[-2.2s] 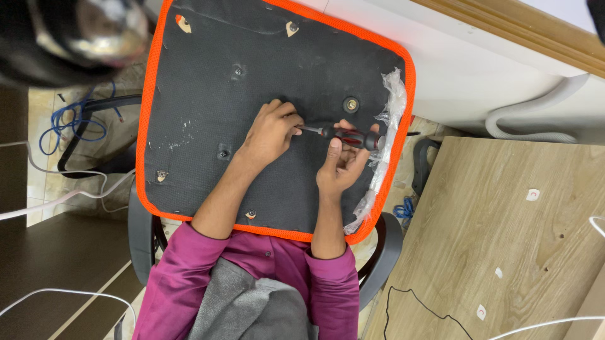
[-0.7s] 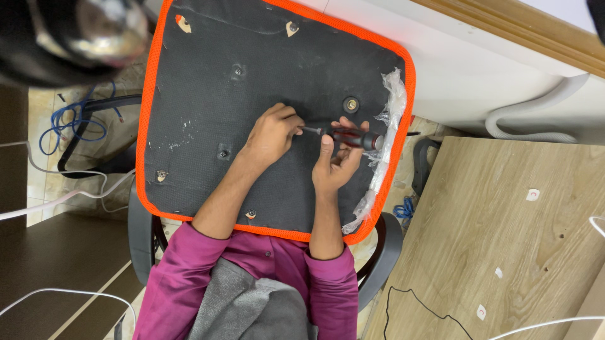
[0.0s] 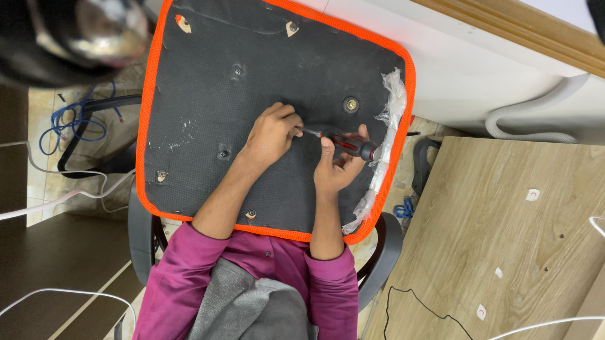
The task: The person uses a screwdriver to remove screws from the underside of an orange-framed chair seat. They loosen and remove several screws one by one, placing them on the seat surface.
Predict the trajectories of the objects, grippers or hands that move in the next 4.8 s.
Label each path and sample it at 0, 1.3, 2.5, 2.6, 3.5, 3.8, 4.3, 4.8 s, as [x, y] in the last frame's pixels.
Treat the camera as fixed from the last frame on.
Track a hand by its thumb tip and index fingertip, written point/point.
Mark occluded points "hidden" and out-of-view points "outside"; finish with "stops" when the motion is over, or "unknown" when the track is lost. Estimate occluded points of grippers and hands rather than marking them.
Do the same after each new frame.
right hand: [325, 139]/[364, 129] [334, 140]/[369, 129] [332, 140]/[368, 127] [332, 139]/[367, 126] [334, 137]/[371, 124] [330, 136]/[370, 122] [336, 138]/[372, 123] [338, 139]/[372, 126]

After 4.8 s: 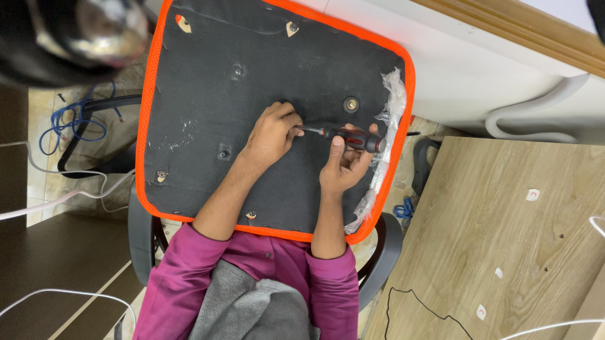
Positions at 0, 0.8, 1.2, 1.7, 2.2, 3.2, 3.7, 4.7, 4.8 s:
right hand: [338, 140]/[372, 127] [326, 139]/[354, 118] [330, 141]/[365, 123] [328, 141]/[366, 126] stops

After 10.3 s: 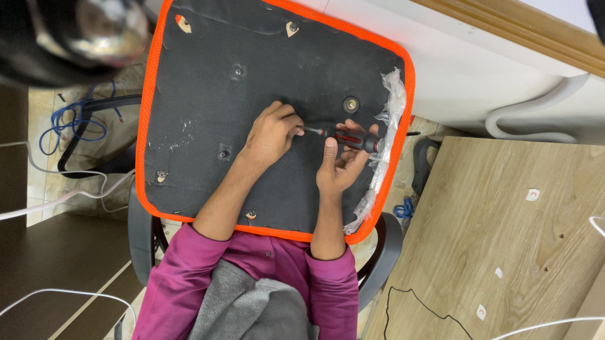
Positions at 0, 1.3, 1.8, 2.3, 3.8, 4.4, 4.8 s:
right hand: [330, 140]/[373, 126] [330, 141]/[369, 125] [327, 140]/[366, 125] [326, 140]/[370, 126] [324, 141]/[358, 123] [323, 141]/[345, 124] [332, 141]/[364, 126]

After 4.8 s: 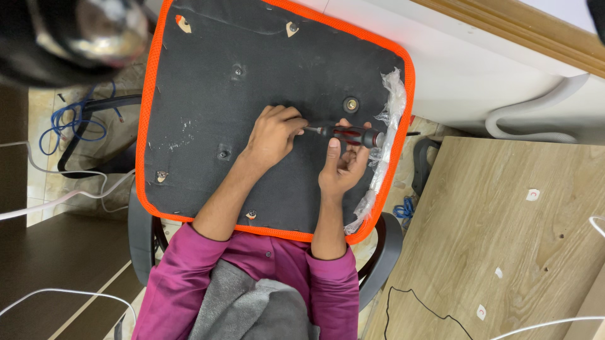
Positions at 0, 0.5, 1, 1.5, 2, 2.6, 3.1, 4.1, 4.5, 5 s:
black and red screwdriver: [346, 133] [341, 137] [347, 135] [346, 136] [346, 139] [344, 140] [345, 140] [352, 143] [359, 142] [331, 140]
right hand: [332, 141]/[364, 126] [329, 143]/[364, 127] [333, 137]/[373, 124] [334, 138]/[371, 126] [336, 139]/[373, 126] [331, 141]/[369, 125] [331, 139]/[362, 121] [346, 142]/[377, 130] [354, 144]/[385, 131] [312, 139]/[347, 122]

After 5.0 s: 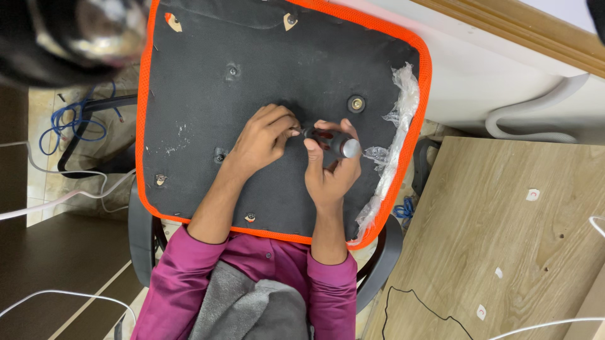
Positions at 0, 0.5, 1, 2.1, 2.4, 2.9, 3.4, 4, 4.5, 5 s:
black and red screwdriver: [328, 140] [317, 123] [281, 103] [337, 103] [344, 108] [348, 97] [339, 95] [353, 100] [325, 92] [318, 98]
black chair seat with orange edge: [275, 116] [273, 116] [273, 115] [300, 139] [303, 139] [302, 141] [308, 147] [305, 141] stops
left hand: [290, 129]/[295, 129] [277, 108]/[281, 100] [236, 85]/[235, 63] [287, 102]/[296, 93] [297, 107]/[303, 93] [250, 67]/[207, 73] [230, 81]/[200, 56] [282, 123]/[297, 112] [286, 106]/[291, 99] [288, 109]/[292, 101]
right hand: [310, 140]/[344, 122] [308, 125]/[337, 108] [274, 113]/[297, 95] [314, 102]/[364, 83] [321, 101]/[367, 87] [326, 93]/[372, 76] [318, 92]/[358, 75] [336, 96]/[381, 87] [302, 92]/[328, 70] [295, 98]/[313, 80]

